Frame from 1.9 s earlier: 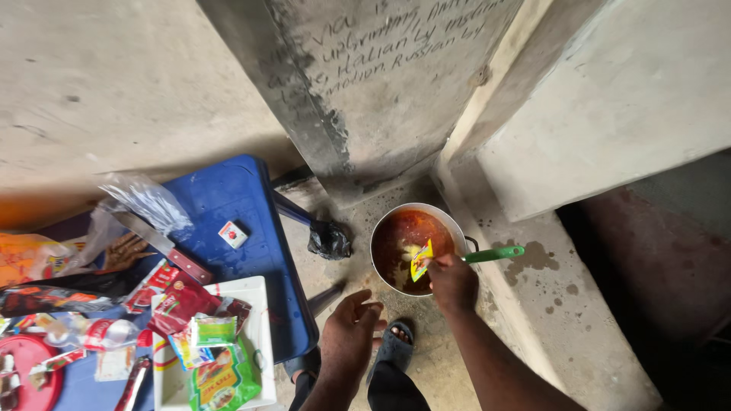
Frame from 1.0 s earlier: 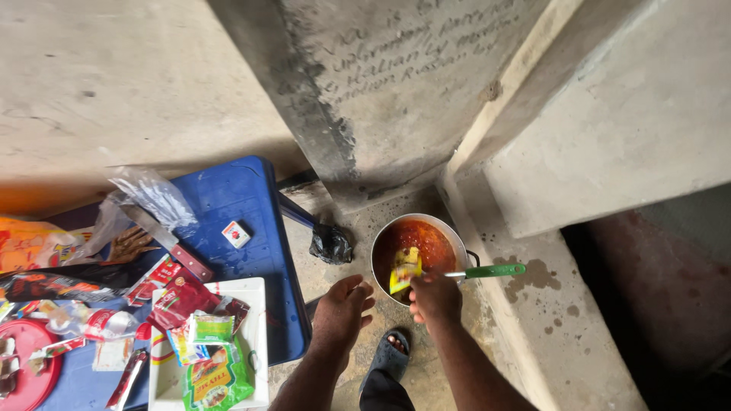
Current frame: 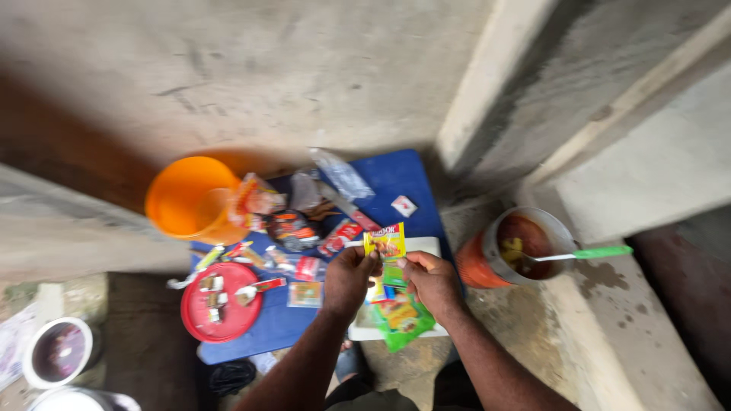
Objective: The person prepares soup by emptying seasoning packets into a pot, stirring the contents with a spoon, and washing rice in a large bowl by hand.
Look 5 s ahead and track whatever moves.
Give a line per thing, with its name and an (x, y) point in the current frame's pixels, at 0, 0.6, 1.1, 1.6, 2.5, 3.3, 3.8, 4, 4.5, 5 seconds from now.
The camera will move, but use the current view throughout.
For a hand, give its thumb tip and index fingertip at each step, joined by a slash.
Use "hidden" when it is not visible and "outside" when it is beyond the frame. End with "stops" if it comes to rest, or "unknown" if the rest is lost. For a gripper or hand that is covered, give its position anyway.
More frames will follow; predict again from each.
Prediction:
yellow seasoning packet: (385, 241) (250, 291) (236, 295) (226, 294) stops
green-handled metal spoon: (576, 255) (576, 255) (576, 255) (576, 255) (576, 255) (576, 255) (569, 256) (564, 254) (558, 240) (575, 267)
left hand: (375, 253)/(376, 259) (232, 311)/(238, 313) (227, 305)/(221, 309) (267, 252)/(274, 242) (512, 238)/(508, 238) (562, 227)/(552, 228) (571, 254)/(557, 252) (571, 260)/(555, 262) (555, 233)/(556, 234) (546, 248)/(559, 255)
right hand: (400, 263)/(397, 262) (252, 301)/(263, 303) (250, 308)/(265, 289) (296, 246)/(299, 251) (587, 230)/(551, 242) (615, 231)/(604, 237) (614, 266)/(618, 262) (597, 259)/(594, 252) (585, 240)/(569, 231) (605, 288)/(589, 263)

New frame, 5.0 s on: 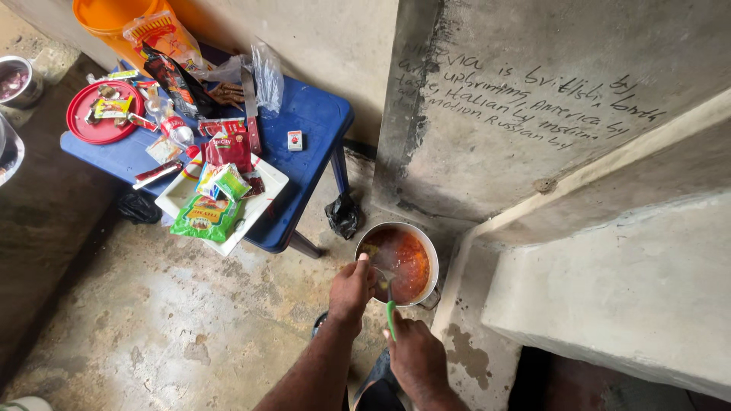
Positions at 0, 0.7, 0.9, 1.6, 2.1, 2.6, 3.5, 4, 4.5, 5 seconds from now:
green-handled metal spoon: (391, 305) (394, 281) (408, 287) (404, 265) (406, 254) (377, 283) (400, 255) (378, 272) (407, 266) (367, 271)
left hand: (364, 257)/(372, 274) (365, 269)/(372, 277) (368, 271)/(375, 280) (357, 256)/(364, 266) (357, 253)/(360, 262) (361, 252)/(367, 263) (357, 236)/(364, 247) (354, 237)/(359, 250) (353, 228)/(359, 241) (374, 216)/(378, 233)
right hand: (386, 335)/(392, 303) (401, 308)/(392, 292) (407, 311)/(407, 300) (412, 240)/(408, 257) (402, 258)/(404, 246) (375, 307)/(377, 290) (396, 273)/(394, 269) (367, 268)/(372, 272) (400, 289)/(405, 271) (360, 271)/(362, 270)

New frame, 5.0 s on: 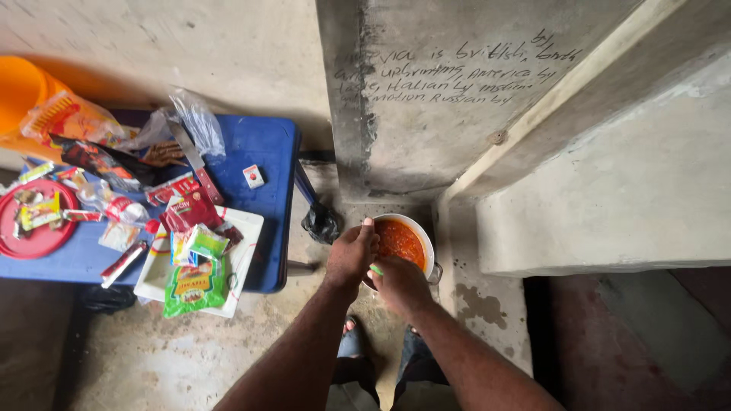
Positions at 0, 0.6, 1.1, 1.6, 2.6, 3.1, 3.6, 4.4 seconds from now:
green-handled metal spoon: (375, 268) (425, 264) (410, 281) (436, 253) (438, 259) (417, 273) (446, 259) (432, 256)
left hand: (367, 221)/(375, 233) (396, 233)/(386, 239) (406, 257)/(401, 267) (400, 248)/(401, 255) (391, 262)/(395, 268) (380, 271)/(387, 280) (393, 238)/(396, 244) (391, 261)/(395, 267)
right hand: (370, 273)/(372, 271) (432, 281)/(423, 272) (402, 280)/(406, 284) (431, 256)/(422, 240) (434, 260)/(429, 255) (430, 280)/(412, 273) (449, 259)/(437, 252) (443, 270)/(435, 260)

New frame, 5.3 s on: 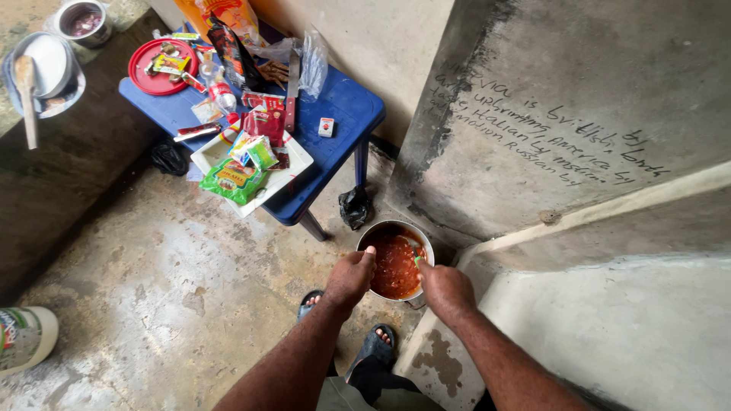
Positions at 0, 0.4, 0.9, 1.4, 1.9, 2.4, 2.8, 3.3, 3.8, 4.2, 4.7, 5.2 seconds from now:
green-handled metal spoon: (418, 260) (386, 285) (417, 270) (397, 256) (414, 270) (411, 294) (424, 289) stops
left hand: (371, 249)/(373, 262) (377, 243)/(379, 255) (373, 248)/(375, 264) (387, 245)/(387, 258) (379, 248)/(383, 258) (368, 244)/(378, 258) (246, 175)/(278, 175) outside/(49, 79) outside outside outside outside
right hand: (424, 278)/(419, 264) (383, 297)/(391, 298) (419, 292)/(416, 280) (401, 263)/(402, 252) (433, 279)/(435, 273) (408, 276)/(408, 281) (352, 176)/(347, 186) (156, 37)/(141, 69) outside/(89, 22) outside outside outside/(146, 17)

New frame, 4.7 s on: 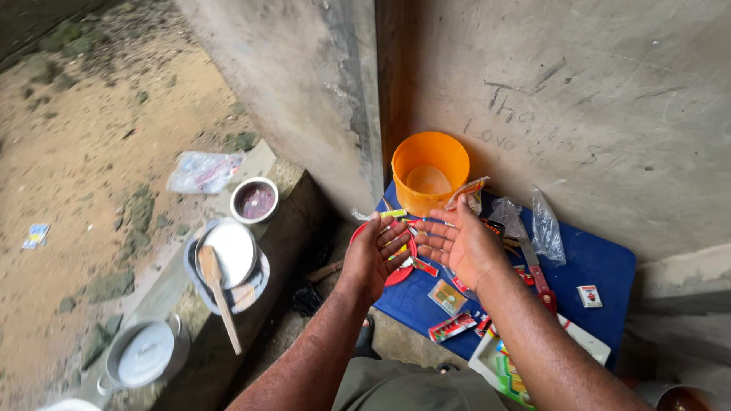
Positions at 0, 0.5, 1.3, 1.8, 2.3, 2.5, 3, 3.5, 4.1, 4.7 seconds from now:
yellow seasoning packet: (396, 264) (396, 264) (403, 258) (418, 271) hidden hidden hidden (427, 279) stops
bunch of brown stock cubes: hidden hidden (385, 244) (385, 244) (385, 244) (385, 244) (404, 263) (383, 260) (388, 264) hidden
left hand: (374, 216)/(393, 217) (375, 221)/(385, 228) (379, 234)/(382, 245) (382, 262)/(372, 249) (379, 258)/(374, 248) (375, 257)/(375, 249) (373, 253)/(373, 245) (375, 246)/(373, 239) (374, 241)/(374, 233) (382, 243)/(378, 244)
right hand: (467, 198)/(431, 214) (415, 234)/(408, 247) (406, 259)/(412, 260) (429, 265)/(441, 262) (399, 263)/(408, 258) (399, 261)/(406, 257) (407, 249)/(397, 258) (385, 255)/(383, 255) (393, 250)/(385, 255) (392, 254)/(392, 252)

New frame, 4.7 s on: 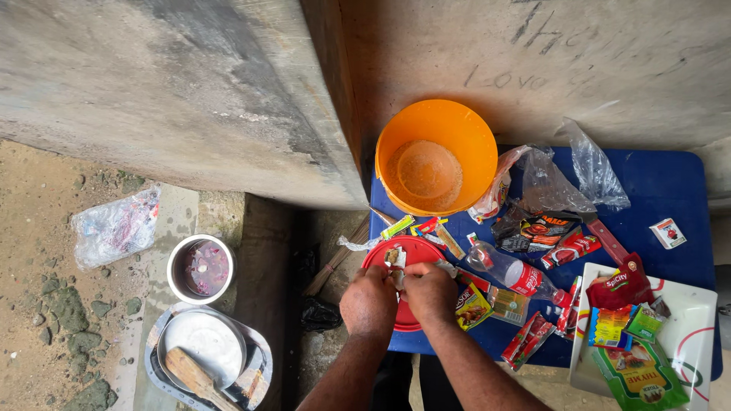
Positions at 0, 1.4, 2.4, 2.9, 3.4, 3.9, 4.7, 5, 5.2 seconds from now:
bunch of brown stock cubes: hidden hidden (402, 278) (423, 287) (467, 307) outside outside outside outside
white stock cube wrapper: (395, 258) (393, 256) (387, 266) (381, 280) (375, 290) (369, 302) (369, 302) hidden hidden
white stock cube wrapper: (397, 279) hidden hidden hidden (414, 297) (414, 297) (414, 297) hidden hidden
left hand: (388, 277)/(383, 277) (384, 255)/(378, 259) (386, 270)/(383, 270) (365, 286)/(364, 280) (384, 287)/(387, 272) (592, 361)/(585, 334) outside outside outside
right hand: (405, 277)/(402, 273) (415, 269)/(417, 264) (401, 252)/(397, 261) (414, 273)/(411, 266) (467, 264)/(454, 288) (726, 349)/(688, 382) outside outside outside

